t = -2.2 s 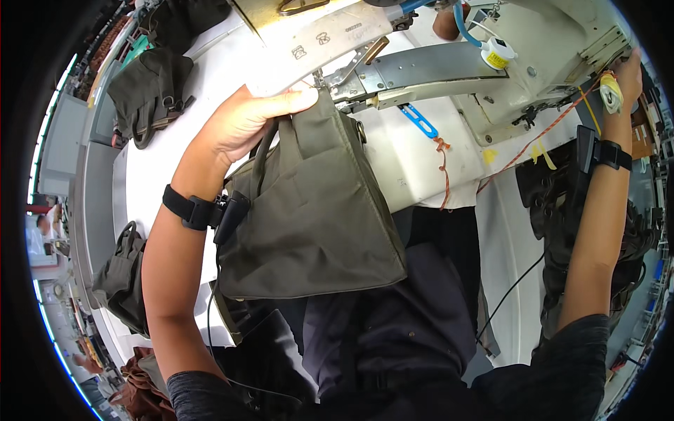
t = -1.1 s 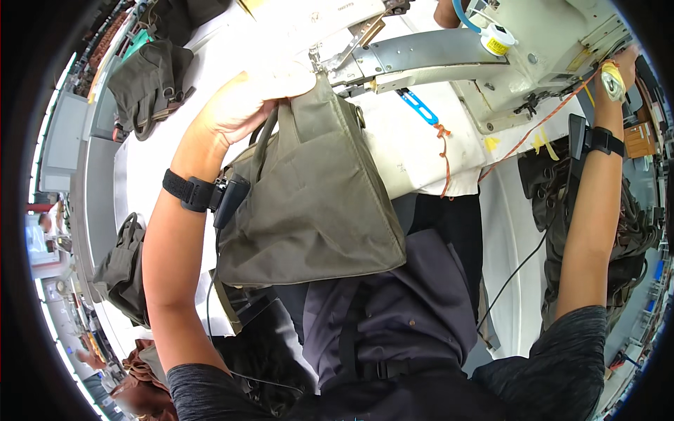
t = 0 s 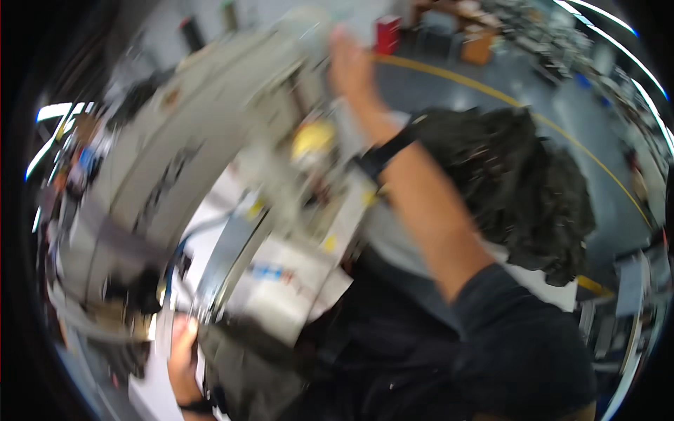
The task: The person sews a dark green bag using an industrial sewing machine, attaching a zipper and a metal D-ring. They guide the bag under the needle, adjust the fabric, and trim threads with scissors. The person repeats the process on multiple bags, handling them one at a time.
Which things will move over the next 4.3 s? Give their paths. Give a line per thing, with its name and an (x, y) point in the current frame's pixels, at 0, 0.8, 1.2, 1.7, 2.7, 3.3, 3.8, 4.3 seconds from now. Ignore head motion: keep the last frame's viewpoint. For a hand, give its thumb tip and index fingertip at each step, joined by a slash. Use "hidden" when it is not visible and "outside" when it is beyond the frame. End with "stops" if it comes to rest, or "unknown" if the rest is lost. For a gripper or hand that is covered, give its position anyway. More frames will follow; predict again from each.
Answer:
dark green bag with zipper and D-ring: (251, 368) (254, 371) (252, 371) (253, 368) (255, 358) stops
left hand: (190, 320)/(191, 324) (203, 324)/(201, 325) (209, 324)/(207, 314) (212, 318)/(210, 310) (218, 319)/(188, 272) (216, 318)/(191, 277) (213, 315)/(191, 299) (196, 316)/(185, 287)
right hand: (330, 40)/(327, 61) (235, 321)/(225, 320) (226, 326)/(215, 321) (228, 317)/(215, 315) (219, 300)/(212, 286) (214, 296)/(216, 290) stops

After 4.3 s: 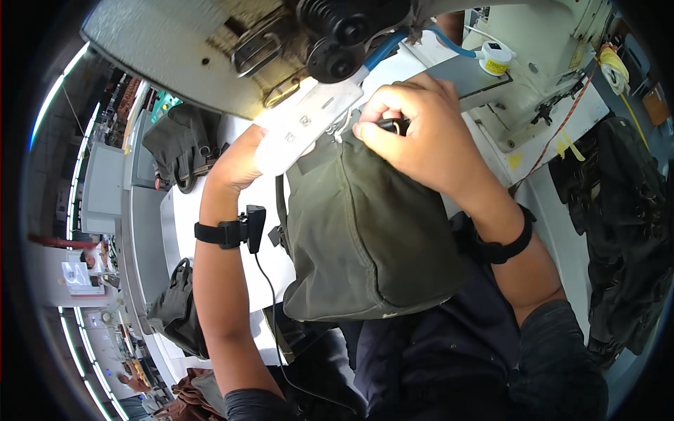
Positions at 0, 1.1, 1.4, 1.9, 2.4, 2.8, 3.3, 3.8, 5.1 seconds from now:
dark green bag with zipper and D-ring: (366, 232) (262, 198) (258, 188) (253, 187) (260, 178) (261, 173) (257, 174) (255, 183) (256, 186)
left hand: (311, 147)/(311, 110) (337, 209)/(330, 156) (329, 200)/(334, 153) (326, 196)/(341, 152) (325, 201)/(334, 157) (325, 196)/(340, 151) (318, 195)/(339, 149) (320, 187)/(341, 148) (320, 200)/(339, 156)
right hand: (364, 127)/(372, 125) (359, 176)/(352, 183) (364, 167)/(360, 185) (365, 132)/(358, 165) unknown

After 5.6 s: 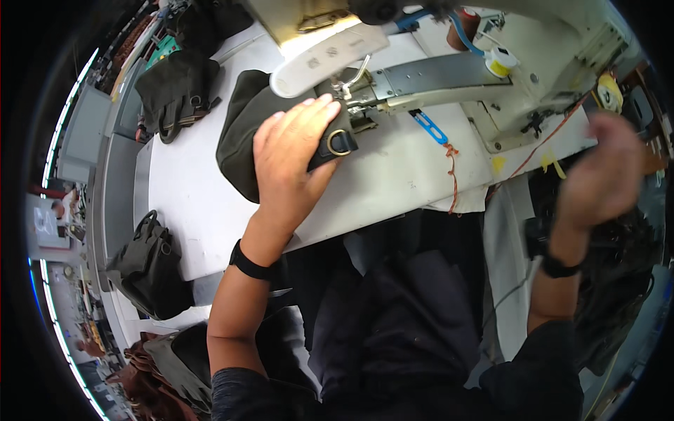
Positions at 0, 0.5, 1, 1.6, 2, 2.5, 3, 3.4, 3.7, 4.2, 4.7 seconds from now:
dark green bag with zipper and D-ring: (247, 128) (244, 127) (246, 125) (258, 141) (253, 138) (254, 139) (252, 133) (245, 128) (244, 122) (245, 127) (248, 128)
left hand: (334, 149)/(334, 107) (334, 151)/(332, 106) (332, 147)/(330, 102) (341, 167)/(329, 124) (338, 148)/(327, 111) (346, 130)/(331, 126) (335, 119)/(327, 125) (328, 111)/(321, 109) (324, 107)/(318, 100) (329, 159)/(333, 120) (347, 173)/(336, 118)
right hand: (607, 122)/(594, 106) (357, 84)/(374, 82) (380, 103)/(385, 96) (365, 142)/(343, 134) (365, 131)/(342, 124) (366, 136)/(355, 133) (357, 128)/(351, 141) (366, 111)/(368, 134) (369, 117)/(358, 117) (352, 149)/(346, 133) (364, 141)/(353, 147)

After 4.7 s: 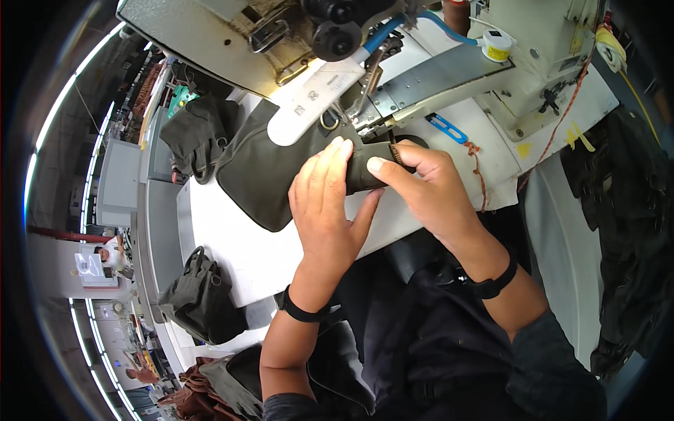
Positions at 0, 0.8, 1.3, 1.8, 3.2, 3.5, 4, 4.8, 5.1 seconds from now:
dark green bag with zipper and D-ring: (269, 168) (257, 157) (252, 143) (256, 143) (254, 142) (254, 140) (248, 135) (347, 146) (355, 143)
left hand: (371, 191)/(347, 144) (351, 175)/(351, 135) (343, 163)/(353, 138) (344, 162)/(352, 135) (341, 165)/(348, 136) (341, 169)/(347, 136) (379, 183)/(347, 130) (347, 160)/(344, 129) (350, 160)/(352, 129)
right hand: (377, 161)/(369, 167) (377, 130)/(395, 148) (378, 111)/(370, 104) (372, 115)/(378, 105) (370, 111)/(374, 104) (369, 109)/(374, 103) (371, 112)/(376, 111) (456, 106)/(457, 96) unknown

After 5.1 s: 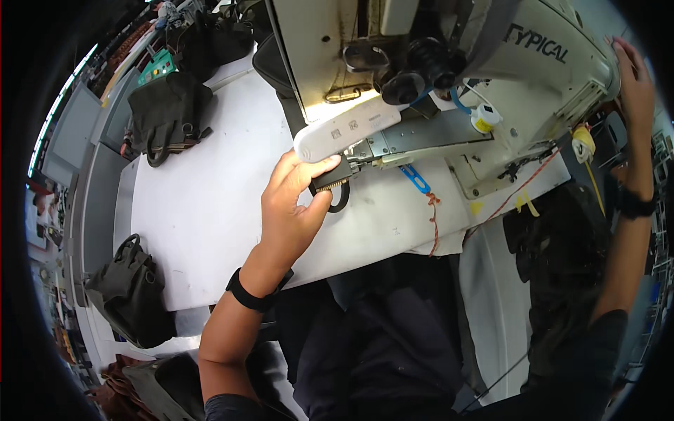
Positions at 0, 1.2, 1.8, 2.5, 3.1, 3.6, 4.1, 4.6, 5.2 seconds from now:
dark green bag with zipper and D-ring: (331, 174) (329, 169) (327, 173) (329, 172) (326, 169) (320, 165) (324, 153) stops
sewing machine handwheel: (613, 72) (608, 90) (606, 93) (603, 98) (609, 94) (606, 91) hidden hidden hidden
left hand: (320, 189)/(333, 160) (313, 185)/(330, 158) (311, 185)/(331, 159) (309, 186)/(331, 164) (315, 184)/(324, 157) (314, 177)/(319, 152) (322, 173)/(325, 161) (318, 173)/(325, 167) (322, 178)/(334, 166)
right hand: (617, 46)/(614, 39) (609, 86)/(596, 87) (610, 88)/(597, 87) (600, 92)/(601, 92) (599, 88)/(609, 86) (614, 94)/(604, 87) (379, 132)/(378, 137) (351, 139)/(357, 150) (353, 144)/(360, 156)

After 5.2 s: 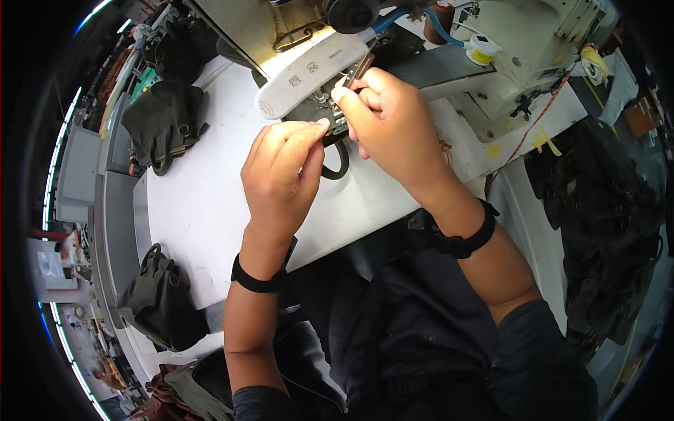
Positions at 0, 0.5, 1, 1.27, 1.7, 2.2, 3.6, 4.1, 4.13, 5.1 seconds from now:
dark green bag with zipper and D-ring: (316, 112) (305, 117) (317, 68) (331, 59) (310, 65) (317, 116) (308, 112) (309, 113) stops
left hand: (318, 140)/(324, 123) (307, 156)/(321, 129) (296, 137)/(293, 122) (299, 130)/(297, 116) (296, 132)/(296, 113) (307, 125)/(305, 115) (313, 143)/(318, 129) (313, 145)/(321, 130) (313, 147)/(321, 130) (317, 150)/(327, 133)
right hand: (343, 97)/(354, 109) (342, 145)/(325, 143) (306, 136)/(307, 145) (308, 129)/(305, 141) (302, 122)/(308, 130) (328, 133)/(328, 145) (332, 135)/(324, 149) (331, 140)/(321, 144) (333, 140)/(323, 148) (340, 144)/(325, 149)

